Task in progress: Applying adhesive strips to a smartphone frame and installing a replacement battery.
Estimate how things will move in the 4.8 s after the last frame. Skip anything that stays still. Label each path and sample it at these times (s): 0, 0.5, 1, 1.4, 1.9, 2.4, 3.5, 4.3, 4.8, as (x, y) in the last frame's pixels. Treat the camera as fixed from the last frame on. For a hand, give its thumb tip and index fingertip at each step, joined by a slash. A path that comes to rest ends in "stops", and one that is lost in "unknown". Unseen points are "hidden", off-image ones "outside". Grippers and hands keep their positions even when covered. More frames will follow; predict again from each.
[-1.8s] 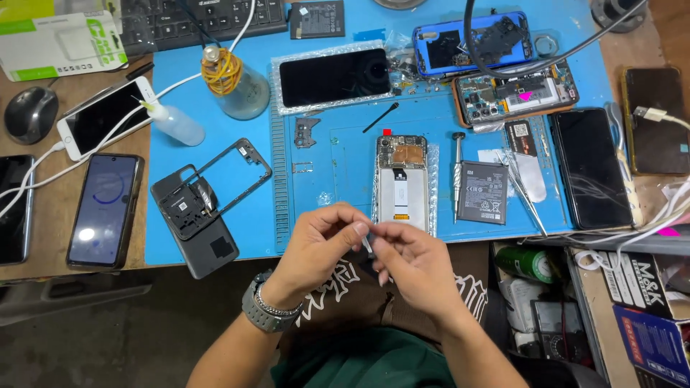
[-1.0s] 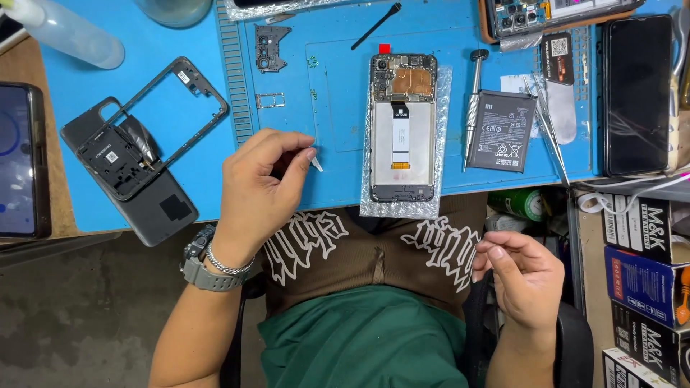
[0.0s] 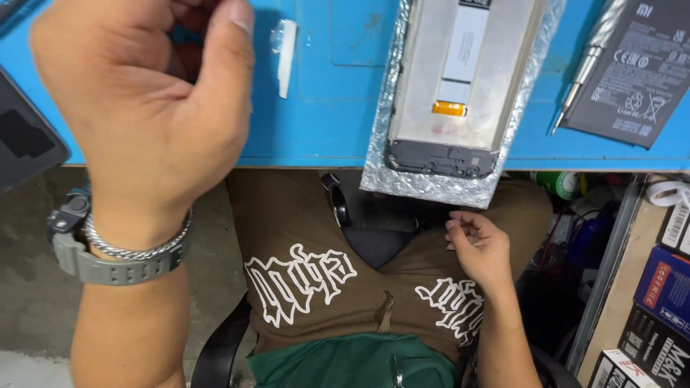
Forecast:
thin white-backed adhesive strip: hidden hidden hidden hidden hidden hidden hidden (329, 103) (253, 80)
left hand: (237, 8)/(231, 26) (216, 29)/(204, 62) (301, 137)/(279, 175) (262, 302)/(251, 323) (242, 287)/(233, 264) (260, 246)/(249, 240) (305, 179)/(299, 167) (285, 241)/(275, 238) (209, 307)/(198, 287)
right hand: (450, 223)/(450, 216) (463, 228)/(453, 218) (428, 236)/(434, 231) (401, 277)/(406, 255) (376, 248)/(376, 243) (397, 146)/(397, 143) (403, 42)/(408, 44) (332, 110)/(331, 109) (273, 94)/(261, 92)

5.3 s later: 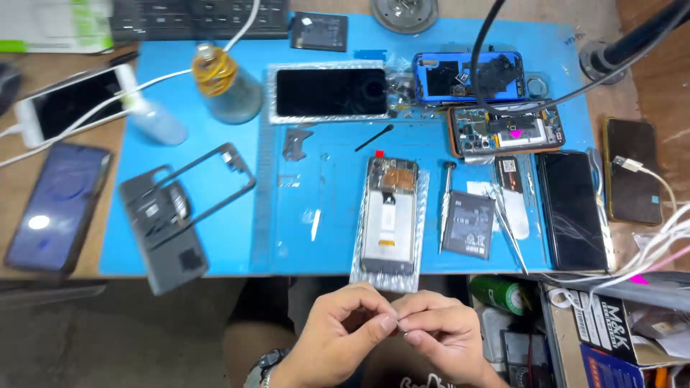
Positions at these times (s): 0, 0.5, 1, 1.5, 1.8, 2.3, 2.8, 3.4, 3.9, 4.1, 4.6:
thin white-backed adhesive strip: (397, 320) (457, 291) (452, 309) (457, 280) (461, 248) (451, 237) (444, 245) stops
left hand: (395, 315)/(393, 320) (461, 295)/(459, 292) (458, 315)/(456, 316) (464, 270)/(456, 272) (475, 260)/(467, 252) (455, 245)/(449, 252) (458, 258)/(459, 262) stops
right hand: (411, 332)/(401, 325) (461, 305)/(449, 302) (449, 316)/(442, 312) (463, 297)/(459, 292) (463, 269)/(458, 267) (480, 266)/(484, 267) (455, 272)/(458, 269) stops

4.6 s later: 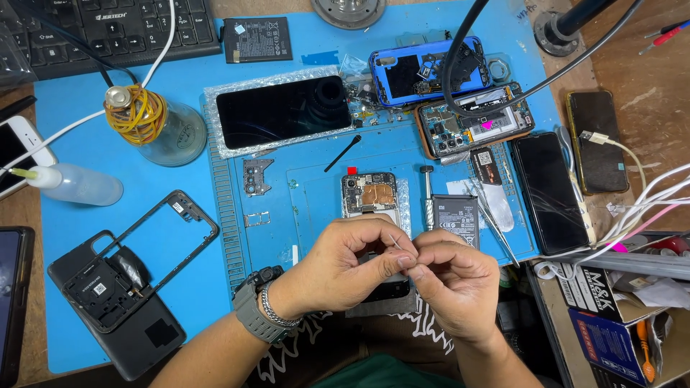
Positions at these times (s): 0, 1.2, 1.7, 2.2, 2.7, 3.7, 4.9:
thin white-backed adhesive strip: (398, 245) (423, 256) (421, 254) stops
right hand: (411, 268)/(415, 264) (424, 261)/(428, 258) (422, 257)/(425, 258) (414, 264)/(421, 259) (416, 260)/(422, 257) stops

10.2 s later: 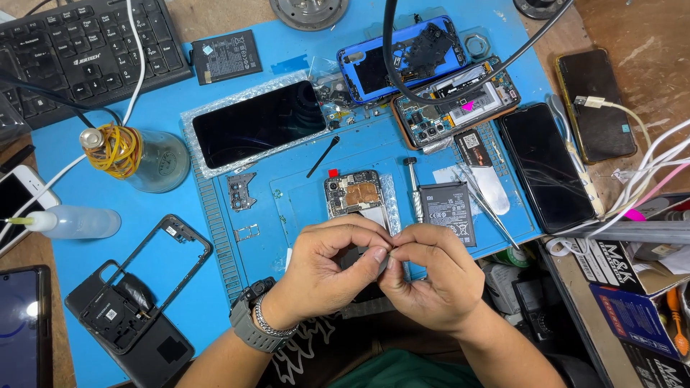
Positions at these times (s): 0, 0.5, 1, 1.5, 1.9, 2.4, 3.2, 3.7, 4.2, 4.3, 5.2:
thin white-backed adhesive strip: (390, 249) (389, 244) (387, 240) (392, 238) (416, 229) (455, 204) (461, 208) (460, 208) (461, 211) (457, 211) (454, 210)
left hand: (384, 251)/(389, 249) (377, 244)/(383, 246) (370, 236)/(376, 239) (376, 239)/(381, 240) (367, 228)/(375, 233) (365, 229)/(372, 231) (389, 257)/(384, 251) (389, 257)/(384, 248) (385, 259)/(381, 245) (383, 259)/(378, 249) (380, 257)/(376, 254)
right hand: (394, 249)/(397, 254) (402, 247)/(404, 247) (419, 240)/(422, 239) (402, 245)/(404, 243) (434, 226)/(436, 233) (464, 209)/(468, 217) (473, 212)/(475, 214) (473, 212)/(475, 215) (474, 214)/(473, 218) (472, 215)/(472, 220) (468, 213)/(470, 220)

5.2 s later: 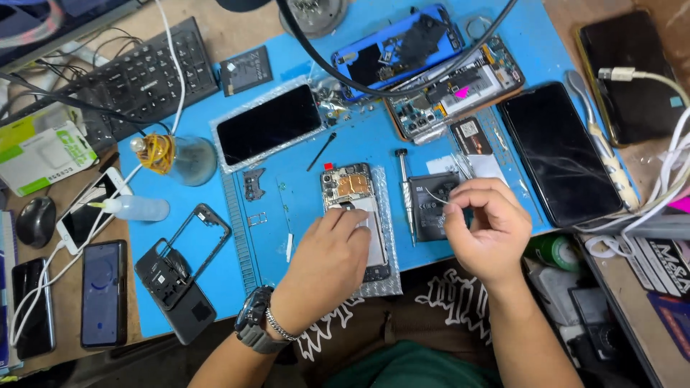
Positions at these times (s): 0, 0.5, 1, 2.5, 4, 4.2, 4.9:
left hand: (364, 242)/(362, 240) (354, 249)/(367, 235) (364, 247)/(363, 239) (364, 240)/(355, 240) (362, 243)/(351, 244) (366, 242)/(357, 244) (360, 222)/(353, 228)

